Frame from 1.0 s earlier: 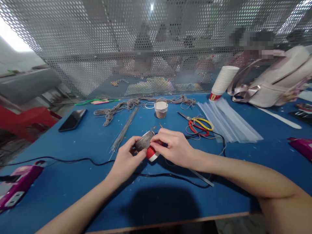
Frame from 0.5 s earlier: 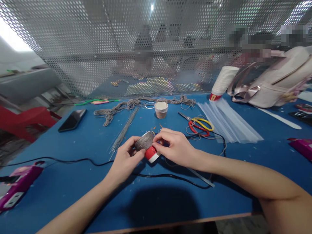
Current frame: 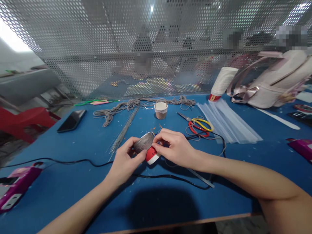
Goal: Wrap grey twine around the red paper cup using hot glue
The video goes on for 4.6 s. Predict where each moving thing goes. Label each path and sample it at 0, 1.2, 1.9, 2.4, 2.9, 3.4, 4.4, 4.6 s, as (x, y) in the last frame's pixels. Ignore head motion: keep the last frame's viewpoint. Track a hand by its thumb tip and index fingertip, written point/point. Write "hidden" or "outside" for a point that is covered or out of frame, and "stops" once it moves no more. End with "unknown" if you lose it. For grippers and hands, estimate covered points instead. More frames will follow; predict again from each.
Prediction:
red paper cup wrapped in grey twine: (147, 147) (147, 147) (146, 148) (148, 150) (151, 150) (153, 145) (149, 147) (147, 146)
left hand: (146, 150)/(145, 147) (143, 150)/(140, 150) (139, 149)/(135, 153) (134, 145)/(137, 156) (139, 145)/(146, 150) (147, 149)/(151, 137) (146, 152)/(147, 140) (146, 150)/(144, 142)
right hand: (154, 144)/(154, 147) (155, 143)/(156, 146) (155, 142)/(156, 145) (152, 148)/(145, 134) (154, 142)/(150, 141) (155, 137)/(154, 137) (154, 146)/(156, 147) (155, 147)/(157, 148)

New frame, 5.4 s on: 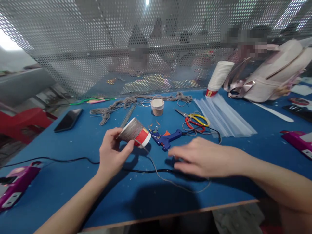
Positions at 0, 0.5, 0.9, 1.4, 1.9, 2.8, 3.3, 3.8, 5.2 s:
blue hot glue gun: (165, 140) (165, 138) (172, 139) (167, 150) (166, 151) (169, 147) (168, 150) (170, 147) (170, 144)
left hand: (132, 139)/(125, 133) (135, 140)/(130, 134) (135, 140)/(130, 136) (136, 141)/(131, 137) (136, 142)/(132, 137) (134, 143)/(131, 137) (134, 144)/(130, 140) stops
right hand: (176, 163)/(172, 161) (174, 137)/(167, 135) (170, 146)/(169, 144) (163, 157)/(167, 158) (165, 158)/(168, 160) (166, 155)/(173, 157) (166, 158)/(171, 159) (167, 154)/(174, 158) (166, 151)/(175, 155)

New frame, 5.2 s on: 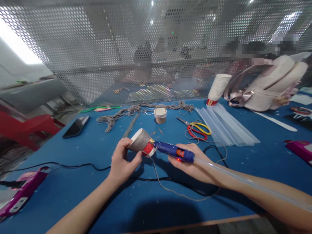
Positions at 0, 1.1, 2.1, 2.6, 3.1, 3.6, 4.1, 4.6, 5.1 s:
red paper cup wrapped in grey twine: (143, 142) (134, 138) (143, 144) (147, 149) (147, 148) (147, 148) stops
blue hot glue gun: (174, 151) (170, 150) (162, 150) stops
grey twine strand: (165, 189) (164, 184) (186, 191) (188, 188) stops
left hand: (139, 151)/(134, 147) (130, 145)/(122, 140) (141, 151)/(138, 146) (145, 153)/(144, 148) (144, 155)/(145, 148) (145, 154)/(143, 150) (145, 155)/(143, 151) (143, 155)/(143, 152) (142, 155)/(142, 152)
right hand: (170, 158)/(179, 162) (181, 150)/(174, 149) (153, 151)/(152, 153) (155, 148)/(152, 150) (154, 152)/(156, 154) (154, 152)/(155, 155) (154, 151)/(155, 153) stops

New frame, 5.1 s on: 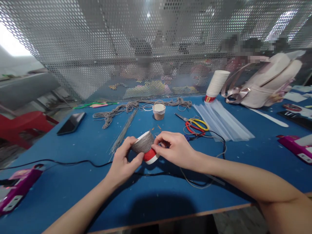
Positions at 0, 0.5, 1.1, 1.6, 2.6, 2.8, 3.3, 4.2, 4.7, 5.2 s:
red paper cup wrapped in grey twine: (146, 146) (145, 146) (146, 142) (145, 138) (143, 140) (141, 139) (138, 134) (142, 136) (146, 138) (147, 139)
blue hot glue gun: (162, 145) (162, 145) (162, 145) (162, 145) (162, 145) (162, 145) (162, 145) (182, 144) (177, 158) (176, 159)
grey twine strand: (188, 182) (188, 181) (190, 183) (190, 183) (193, 183) (143, 161) (158, 174) stops
left hand: (141, 151)/(141, 148) (133, 146)/(136, 150) (144, 152)/(142, 143) (142, 148)/(140, 143) (143, 147)/(140, 140) (139, 145)/(135, 137) (136, 142)/(132, 135) (141, 145)/(138, 137) (144, 147)/(142, 140) (146, 148)/(144, 141)
right hand: (153, 146)/(156, 148) (152, 142)/(155, 142) (150, 155)/(149, 135) (151, 151)/(151, 136) (153, 147)/(153, 149) (150, 182)/(145, 180) (174, 167)/(177, 161) (179, 150)/(177, 148) (174, 166)/(176, 165) (173, 168)/(174, 167)

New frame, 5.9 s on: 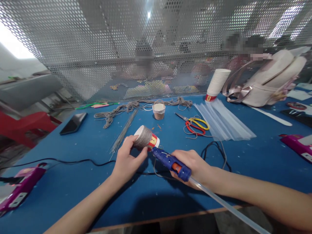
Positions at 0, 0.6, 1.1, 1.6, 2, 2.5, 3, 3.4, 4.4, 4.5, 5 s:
blue hot glue gun: (171, 163) (176, 157) (176, 160) (177, 156) (178, 156) (177, 160) (178, 156) (178, 160) (182, 149) stops
right hand: (173, 169)/(173, 167) (173, 165)/(178, 166) (174, 168)/(175, 166) (169, 162)/(180, 165) (170, 163)/(181, 165) (171, 167)/(177, 167) (172, 162)/(182, 165) (171, 165)/(182, 168) (174, 156)/(186, 162) stops

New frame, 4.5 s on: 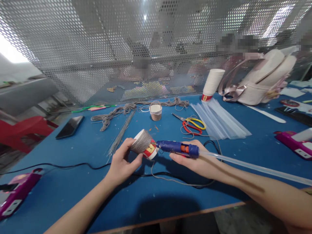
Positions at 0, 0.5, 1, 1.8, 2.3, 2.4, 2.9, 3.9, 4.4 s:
red paper cup wrapped in grey twine: (145, 144) (145, 144) (144, 144) (146, 141) (145, 143) (145, 143) (145, 143) (145, 143) (128, 133)
blue hot glue gun: (177, 148) (178, 147) (177, 152) (170, 160) (177, 148) (178, 145) (177, 144) (177, 152) (172, 148)
left hand: (141, 153)/(141, 145) (141, 153)/(141, 146) (141, 153)/(141, 145) (143, 151)/(142, 143) (142, 151)/(141, 144) (142, 152)/(141, 144) (141, 152)/(141, 144) (142, 152)/(142, 145) (128, 140)/(123, 133)
right hand: (171, 155)/(183, 161) (171, 155)/(182, 161) (169, 161)/(181, 166) (165, 168)/(177, 171) (170, 156)/(181, 161) (170, 153)/(182, 158) (170, 154)/(182, 160) (170, 160)/(182, 165) (182, 148)/(175, 146)

